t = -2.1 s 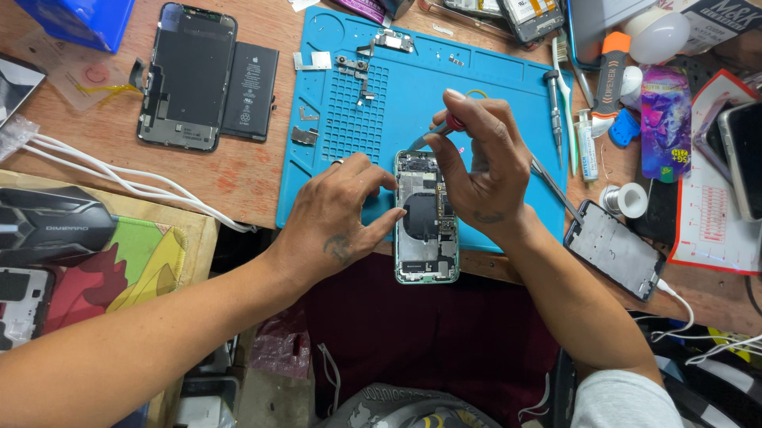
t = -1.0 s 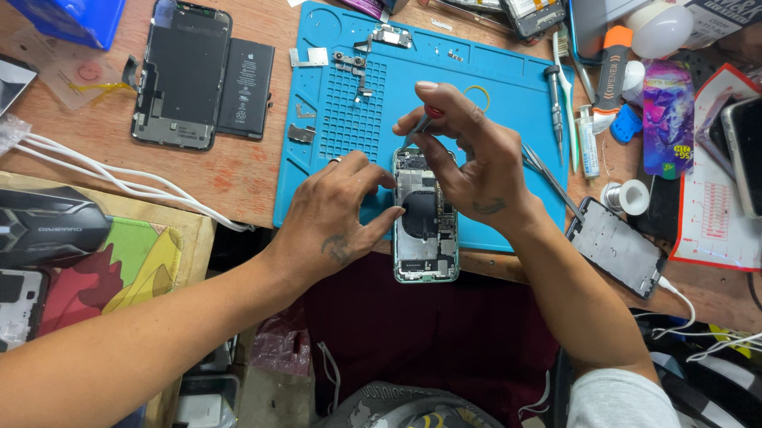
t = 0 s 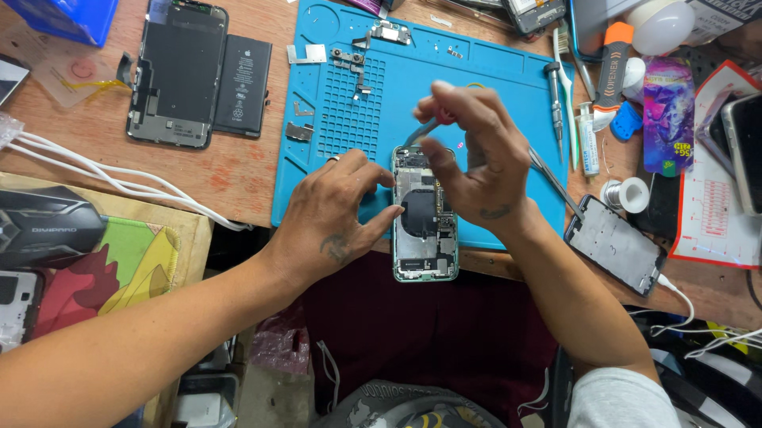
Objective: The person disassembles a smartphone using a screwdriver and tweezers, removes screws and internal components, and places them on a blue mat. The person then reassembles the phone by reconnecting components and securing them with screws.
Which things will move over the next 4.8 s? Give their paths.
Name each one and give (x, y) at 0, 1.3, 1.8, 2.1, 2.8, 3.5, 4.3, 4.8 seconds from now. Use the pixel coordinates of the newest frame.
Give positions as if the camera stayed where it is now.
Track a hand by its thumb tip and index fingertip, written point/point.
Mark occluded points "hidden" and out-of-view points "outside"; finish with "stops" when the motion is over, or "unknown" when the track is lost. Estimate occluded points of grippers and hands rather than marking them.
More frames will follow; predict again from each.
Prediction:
red-capped screwdriver: (426, 128) (466, 112) (461, 120) (473, 115) (461, 120) (504, 168) (525, 145) (525, 145)
metal tweezers: (555, 182) (555, 182) (555, 182) (555, 182) (555, 182) hidden hidden (434, 157)
left hand: (401, 212)/(388, 188) (391, 182)/(381, 165) (395, 173)/(387, 170) (388, 172)/(380, 171) (388, 176)/(381, 173) (388, 178)/(383, 175) (386, 179)/(381, 176) (385, 180)/(377, 179)
right hand: (428, 141)/(437, 97) (457, 112)/(496, 59) (448, 124)/(489, 70) (466, 112)/(510, 64) (446, 127)/(475, 83) (481, 157)/(481, 116) (552, 146)/(561, 146) (455, 166)/(443, 151)

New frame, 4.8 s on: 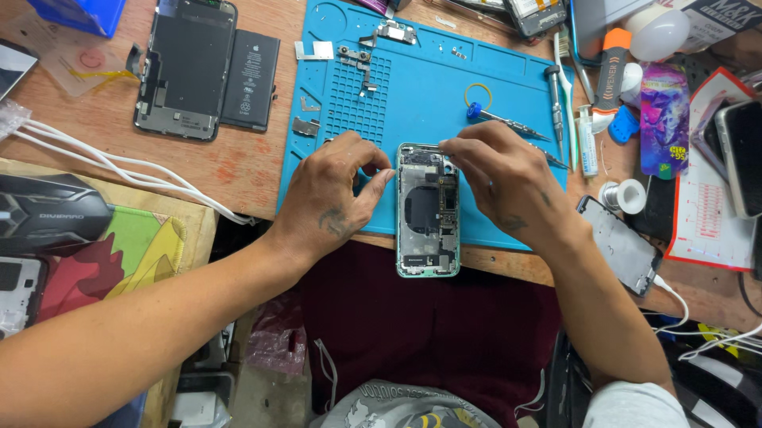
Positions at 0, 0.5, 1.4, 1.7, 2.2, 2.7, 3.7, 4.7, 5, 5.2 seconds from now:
metal tweezers: (443, 150) (432, 142) stops
right hand: (459, 162)/(448, 147) (452, 160)/(439, 144) stops

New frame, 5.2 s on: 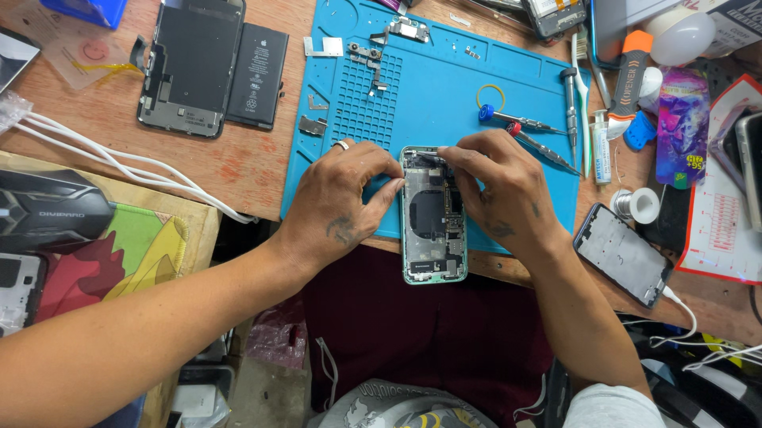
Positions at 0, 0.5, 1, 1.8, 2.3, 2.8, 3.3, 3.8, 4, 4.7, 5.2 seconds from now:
metal tweezers: (437, 153) (436, 152) (439, 153) (439, 153) (439, 154) (440, 154) (441, 155) (440, 156) (440, 156) (439, 154) (468, 110)
right hand: (454, 166)/(441, 149) (452, 167)/(441, 150) (455, 166)/(444, 154) (455, 167)/(444, 153) (456, 166)/(446, 152) (455, 164)/(445, 150) (452, 169)/(446, 153) (449, 167)/(444, 152) (449, 166)/(443, 151) (450, 168)/(444, 154) (480, 121)/(475, 109)

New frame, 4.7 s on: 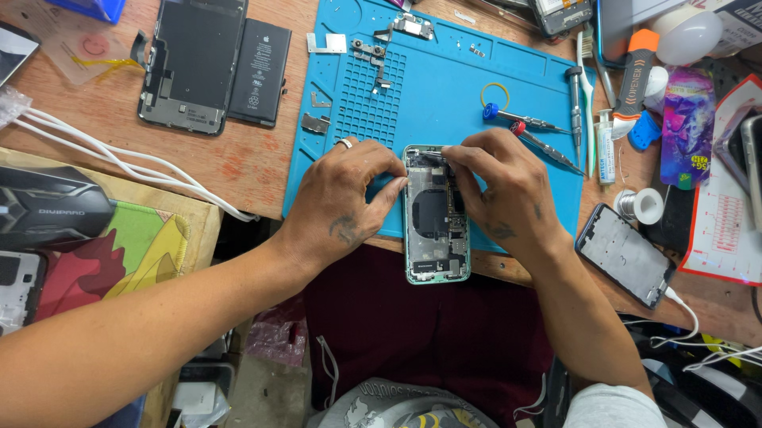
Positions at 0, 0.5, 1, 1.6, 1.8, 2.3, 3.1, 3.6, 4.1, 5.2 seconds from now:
metal tweezers: (442, 152) (469, 109) (457, 70) (474, 75) (492, 76) (540, 90) (559, 87) (558, 91) (560, 97) (542, 151)
left hand: (403, 182)/(398, 183) (403, 183)/(395, 184) (401, 182)/(395, 181) (403, 173)/(392, 172) (392, 167)/(383, 163) (424, 89)/(418, 90) (413, 48)/(410, 53) (405, 44)/(410, 49) (413, 62)/(423, 54) (392, 156)/(410, 135)
right hand: (453, 166)/(447, 151) (484, 118)/(479, 107) (471, 73)/(465, 65) (467, 80)/(465, 65) (475, 78)/(473, 65) (494, 73)/(499, 64) (505, 67)/(506, 58) (507, 69)/(508, 56) (510, 78)/(513, 63) (549, 99)/(550, 88)

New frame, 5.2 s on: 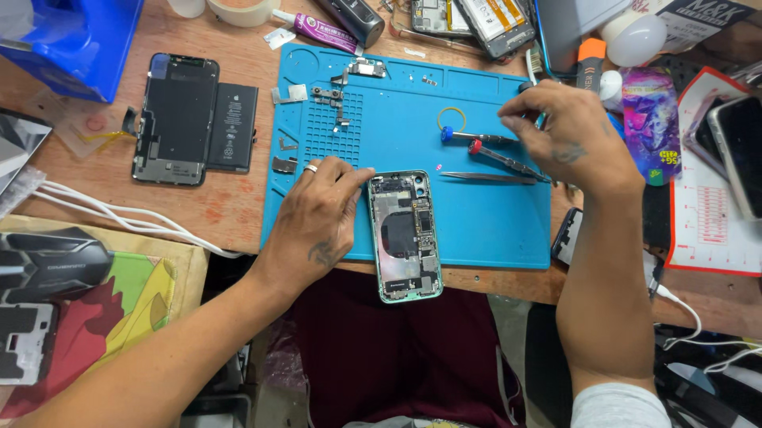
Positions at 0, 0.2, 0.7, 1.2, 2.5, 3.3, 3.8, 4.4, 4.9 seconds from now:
blue-capped screwdriver: (482, 138) (481, 138) (469, 141) (397, 140) (356, 171) (355, 167) (358, 163) (353, 169) (351, 167)
left hand: (355, 195)/(370, 173) (354, 196)/(369, 174) (343, 200)/(366, 175) stops
right hand: (506, 121)/(506, 111) (501, 141)/(496, 129) (484, 144)/(485, 129) (417, 163)/(459, 106) (380, 191)/(398, 153) (382, 188)/(388, 153) (388, 188)/(397, 147) (377, 193)/(390, 154) (374, 194)/(391, 152)

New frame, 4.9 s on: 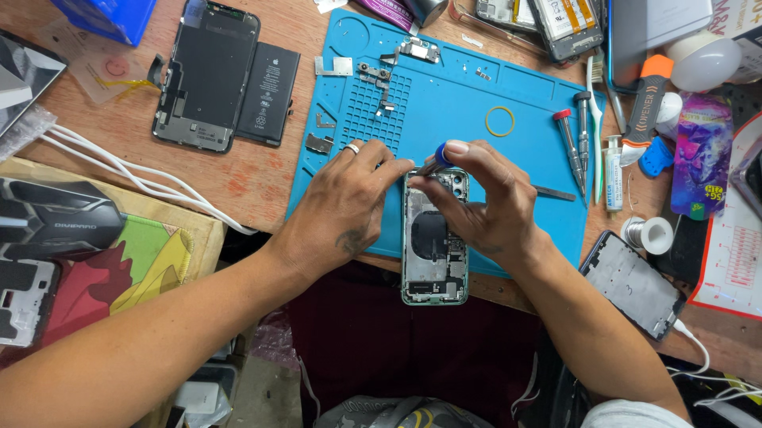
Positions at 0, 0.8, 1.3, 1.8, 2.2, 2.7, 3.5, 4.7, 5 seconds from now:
blue-capped screwdriver: (432, 163) (438, 177) (440, 172) (437, 168) (439, 163) (444, 157) (461, 151) (551, 78) (564, 75)
left hand: (380, 187)/(407, 164) (386, 186)/(408, 164) (384, 187)/(408, 163) (382, 185)/(408, 163) (382, 185)/(408, 164) (383, 184)/(409, 165) (397, 188)/(410, 160) (419, 150)/(414, 148) (425, 94)/(421, 96)
right hand: (417, 188)/(453, 148) (413, 194)/(452, 164) (416, 188)/(456, 156) (425, 177)/(455, 152) (419, 178)/(456, 144) (429, 177)/(466, 139) (445, 169)/(494, 133) (530, 84)/(611, 56) (542, 81)/(618, 51)

